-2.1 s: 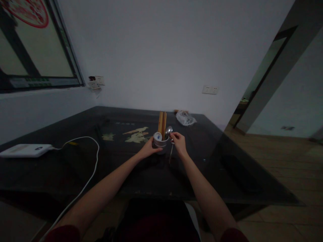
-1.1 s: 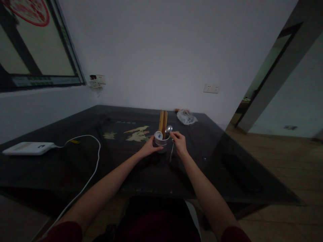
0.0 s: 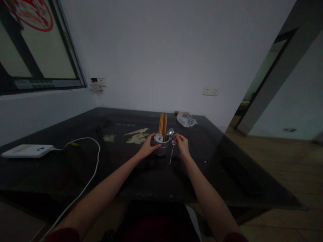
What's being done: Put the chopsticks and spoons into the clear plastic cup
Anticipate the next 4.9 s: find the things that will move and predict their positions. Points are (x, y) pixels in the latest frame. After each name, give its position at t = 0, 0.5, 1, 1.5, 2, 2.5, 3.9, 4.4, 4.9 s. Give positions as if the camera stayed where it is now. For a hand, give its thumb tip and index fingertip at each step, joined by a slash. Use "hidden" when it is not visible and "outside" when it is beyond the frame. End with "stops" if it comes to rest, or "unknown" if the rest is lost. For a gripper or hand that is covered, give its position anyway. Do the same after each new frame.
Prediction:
long thin metal spoon: (172, 153) (172, 153) (172, 153) (173, 149) (172, 154) (173, 153) (155, 122) (162, 129) (164, 131)
left hand: (161, 144)/(157, 134) (152, 135)/(153, 133) (172, 149)/(172, 152) (172, 154)/(171, 155) (170, 163)/(168, 162) (173, 159)/(171, 158) (156, 122)/(155, 123) (163, 130)/(163, 132) (164, 134)/(164, 136)
right hand: (176, 134)/(174, 137) (176, 134)/(174, 138) (178, 139)/(177, 141) (178, 144)/(178, 144) (181, 145)/(181, 145) (180, 145)/(180, 146) (167, 151)/(167, 139) (160, 151)/(163, 135) (161, 150)/(164, 136)

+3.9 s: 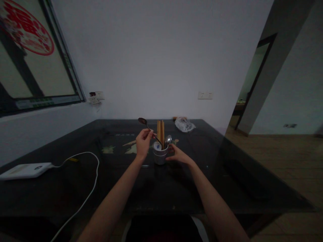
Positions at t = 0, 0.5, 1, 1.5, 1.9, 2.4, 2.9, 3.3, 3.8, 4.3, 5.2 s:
long thin metal spoon: (151, 131) (159, 137) (161, 139) (161, 140) (161, 141) (160, 141) (160, 141) (160, 141) (161, 142) (161, 140) hidden
left hand: (152, 131)/(152, 132) (160, 138)/(160, 140) (162, 141)/(162, 144) (161, 142)/(161, 142) (161, 141)/(161, 142) (161, 142)/(160, 143) (160, 141)/(160, 141) (156, 138)/(154, 134) (151, 147)/(152, 143) unknown
right hand: (167, 159)/(166, 146) (159, 159)/(162, 143) (160, 158)/(162, 143) (160, 158)/(162, 143) (160, 158)/(162, 143) (159, 158)/(162, 144) (159, 158)/(162, 143) (159, 159)/(161, 144) (159, 160)/(161, 144) (158, 159)/(161, 145) (164, 159)/(165, 147)

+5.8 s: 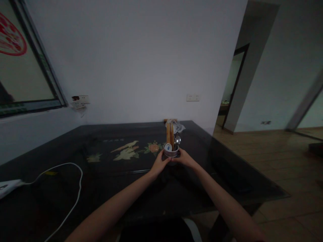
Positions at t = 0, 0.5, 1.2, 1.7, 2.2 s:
clear plastic cup: (171, 155) (184, 153) stops
large shiny metal spoon: (177, 143) (190, 141) stops
left hand: (171, 157)/(167, 148) (182, 158)/(179, 148) (182, 160)/(179, 148) (183, 160)/(179, 147) (177, 163)/(175, 150)
right hand: (171, 160)/(171, 150) (184, 158)/(184, 149) (185, 157)/(185, 148) (185, 157)/(185, 147) (194, 160)/(193, 156)

